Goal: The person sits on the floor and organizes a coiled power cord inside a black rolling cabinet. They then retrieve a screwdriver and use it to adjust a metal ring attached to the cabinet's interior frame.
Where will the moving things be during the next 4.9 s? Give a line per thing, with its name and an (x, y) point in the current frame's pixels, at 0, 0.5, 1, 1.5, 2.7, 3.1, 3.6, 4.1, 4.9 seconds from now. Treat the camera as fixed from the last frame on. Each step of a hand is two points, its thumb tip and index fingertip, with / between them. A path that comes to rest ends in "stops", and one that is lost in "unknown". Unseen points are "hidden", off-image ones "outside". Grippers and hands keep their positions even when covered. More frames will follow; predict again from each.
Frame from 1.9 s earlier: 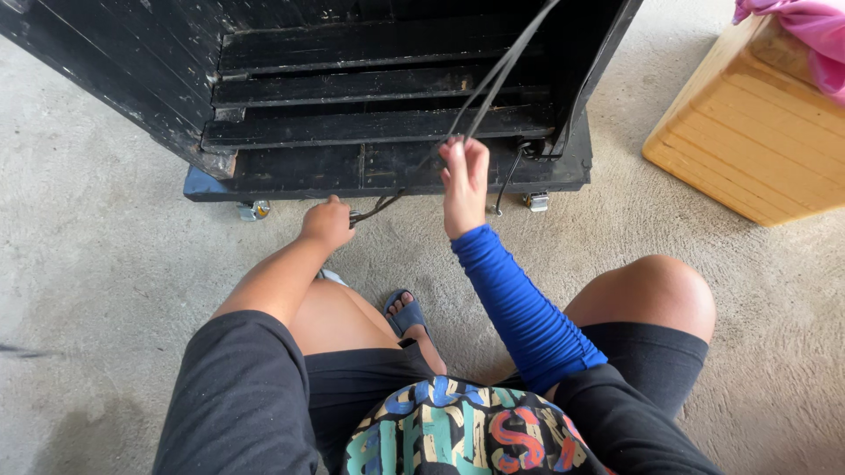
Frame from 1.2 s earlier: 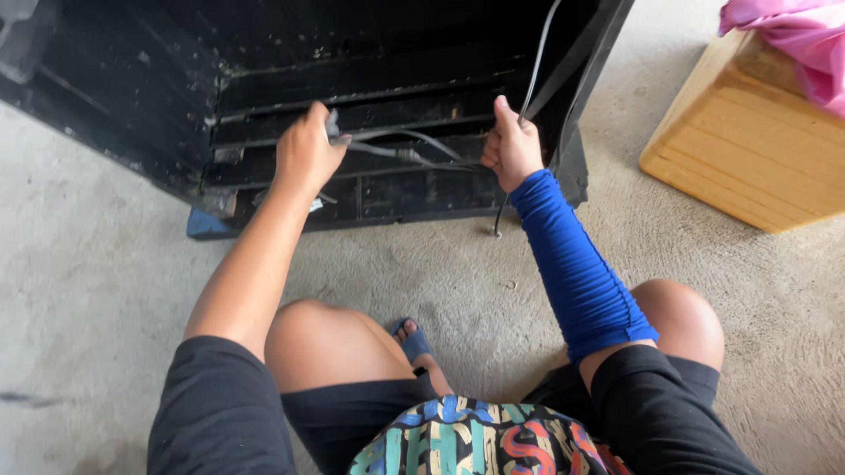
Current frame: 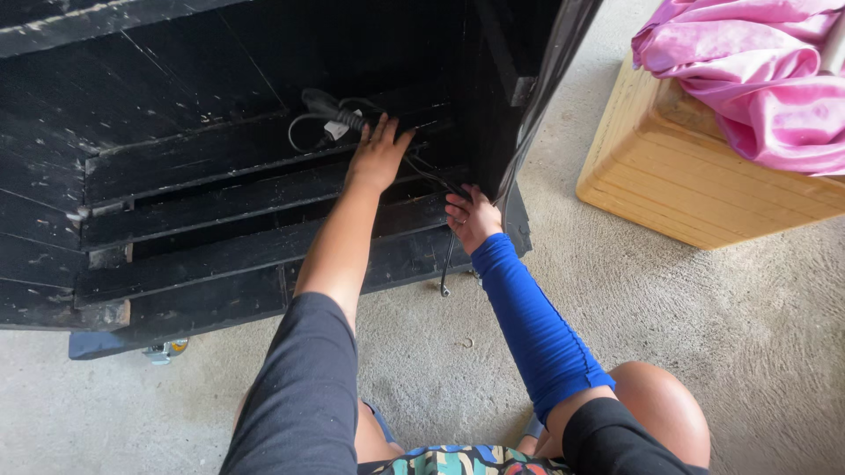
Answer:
black coiled power cord: (346, 116) (361, 166) stops
left hand: (393, 145)/(413, 121) (524, 114)/(506, 93) (449, 105)/(448, 104) (471, 100)/(463, 97) (480, 105)/(458, 97) (484, 80)/(469, 85) (489, 100)/(478, 99) (480, 127)/(463, 133) (463, 205)/(444, 179)
right hand: (476, 177)/(460, 175) (458, 257)/(492, 260) (471, 127)/(471, 112) (471, 133)/(476, 130) (461, 158)/(478, 157) (459, 153)/(475, 150) (464, 150)/(485, 158) (462, 153)/(474, 157) (563, 189)/(563, 172)

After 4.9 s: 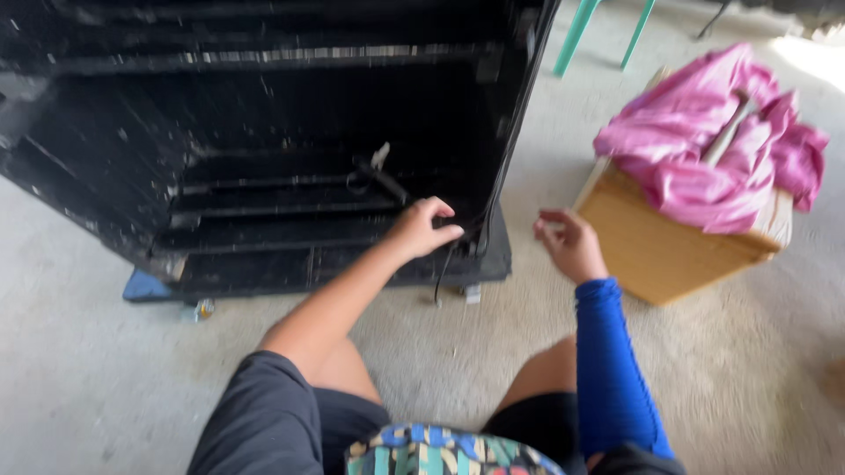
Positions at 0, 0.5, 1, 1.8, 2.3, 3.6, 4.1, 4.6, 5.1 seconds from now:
left hand: (461, 227)/(450, 207) (364, 250)/(358, 246) (423, 295)/(409, 289) (436, 296)/(423, 292) (477, 248)/(474, 237) outside (439, 239)/(444, 206) (414, 293)/(412, 275) (374, 306)/(373, 290)
right hand: (537, 226)/(539, 215) (532, 231)/(537, 227) (510, 260)/(517, 263) (525, 256)/(532, 251) (509, 133)/(526, 142) (483, 129)/(502, 142) (602, 208)/(638, 168) (639, 253)/(651, 251) (531, 275)/(537, 257)

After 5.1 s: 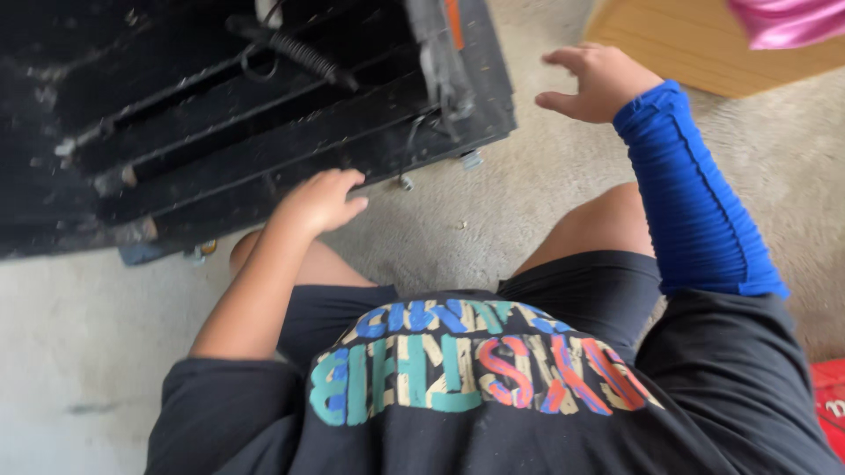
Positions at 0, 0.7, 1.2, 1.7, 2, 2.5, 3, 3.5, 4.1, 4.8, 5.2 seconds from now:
small metal screw hook: (461, 226) hidden hidden (310, 117) (215, 169) outside outside outside outside outside outside
left hand: (361, 203)/(356, 178) (363, 217)/(355, 196) (359, 231)/(346, 205) (322, 117)/(313, 111) (288, 94)/(298, 94) (268, 109)/(286, 117) outside outside outside outside outside
right hand: (547, 106)/(557, 67) (462, 229)/(466, 208) (459, 217)/(465, 208) (332, 123)/(325, 120) (299, 99)/(299, 94) (292, 132)/(296, 127) outside outside outside outside outside

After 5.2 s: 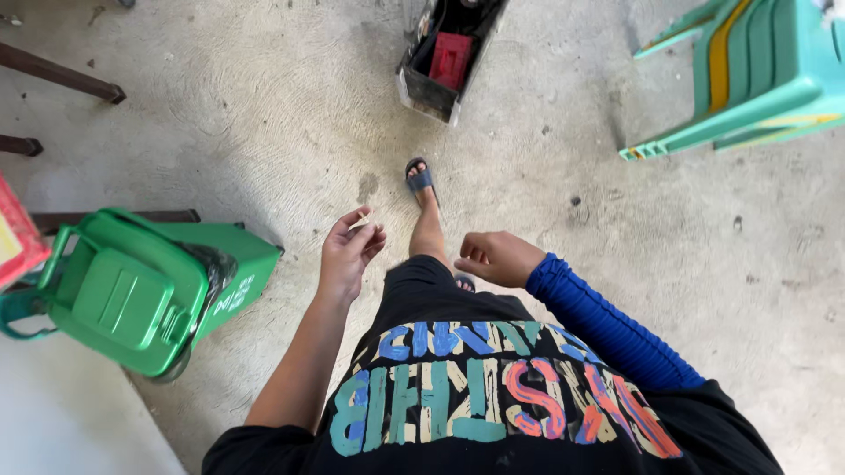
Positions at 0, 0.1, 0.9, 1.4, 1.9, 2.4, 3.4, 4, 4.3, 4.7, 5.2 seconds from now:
small metal screw hook: (368, 219) (359, 200) hidden hidden hidden hidden hidden (439, 125) hidden hidden hidden
red plastic toolbox lid: (450, 59) (450, 59) (450, 59) (450, 59) (449, 64) (449, 59) (453, 57) (470, 85) (469, 84) (468, 78) (469, 74)
left hand: (372, 225)/(369, 211) (367, 203)/(364, 192) (420, 66)/(431, 67) (447, 56)/(432, 52) (445, 62)/(429, 64) (452, 54)/(446, 57) (449, 77)/(422, 80) (448, 115)/(453, 110) (432, 119)/(429, 121) (429, 105)/(427, 106) (435, 96)/(430, 99)
right hand: (460, 262)/(469, 256) (458, 236)/(469, 230) (434, 78)/(442, 83) (436, 72)/(440, 81) (450, 53)/(473, 52) (447, 49)/(473, 52) (444, 52)/(476, 43) (464, 119)/(458, 105) (470, 117)/(460, 104) (468, 113)/(459, 99) (469, 109)/(459, 95)

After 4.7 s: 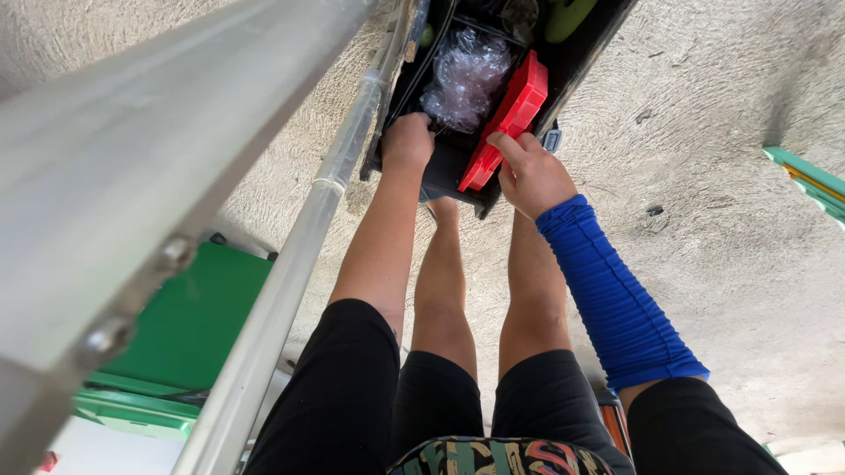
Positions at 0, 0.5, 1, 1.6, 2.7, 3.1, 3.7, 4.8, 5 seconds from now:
red plastic toolbox lid: (507, 119) (509, 117) (483, 109) (483, 109) hidden hidden hidden hidden hidden
left hand: (436, 123)/(433, 114) (447, 109)/(436, 107) (405, 152)/(421, 148) (387, 372)/(396, 370) outside outside outside outside outside
right hand: (504, 160)/(489, 133) (505, 155)/(489, 125) (464, 179)/(459, 124) (384, 446)/(364, 444) outside outside (396, 469)/(393, 462) (382, 460)/(373, 445) (386, 460)/(377, 445)

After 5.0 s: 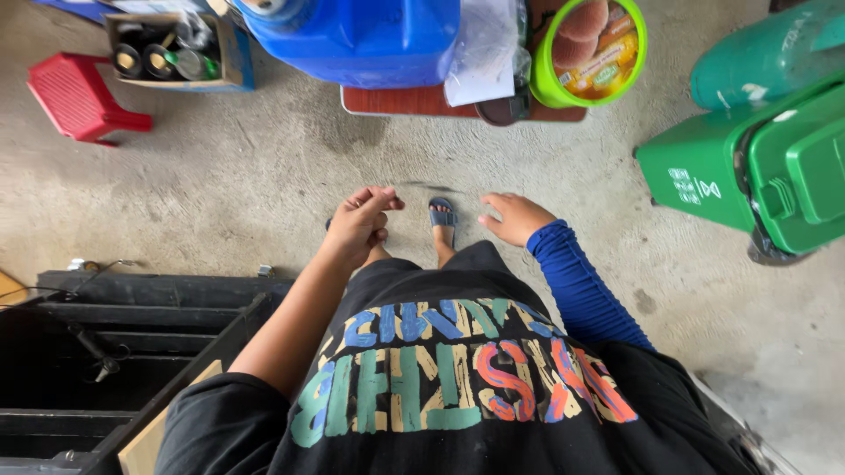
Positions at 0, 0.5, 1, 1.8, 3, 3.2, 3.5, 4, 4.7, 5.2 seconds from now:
clear-handled screwdriver: hidden hidden hidden hidden hidden hidden outside (42, 285) (25, 307) outside
left hand: (388, 191)/(388, 198) (344, 141)/(348, 146) (183, 197)/(190, 193) outside (37, 254)/(41, 251) (20, 248)/(23, 243) (77, 260)/(83, 255) (62, 278)/(73, 277) (66, 328)/(75, 327) (29, 327)/(39, 322)
right hand: (482, 219)/(484, 197) (424, 147)/(413, 133) (202, 175)/(191, 174) outside outside outside outside (31, 273)/(20, 293) (21, 318)/outside outside

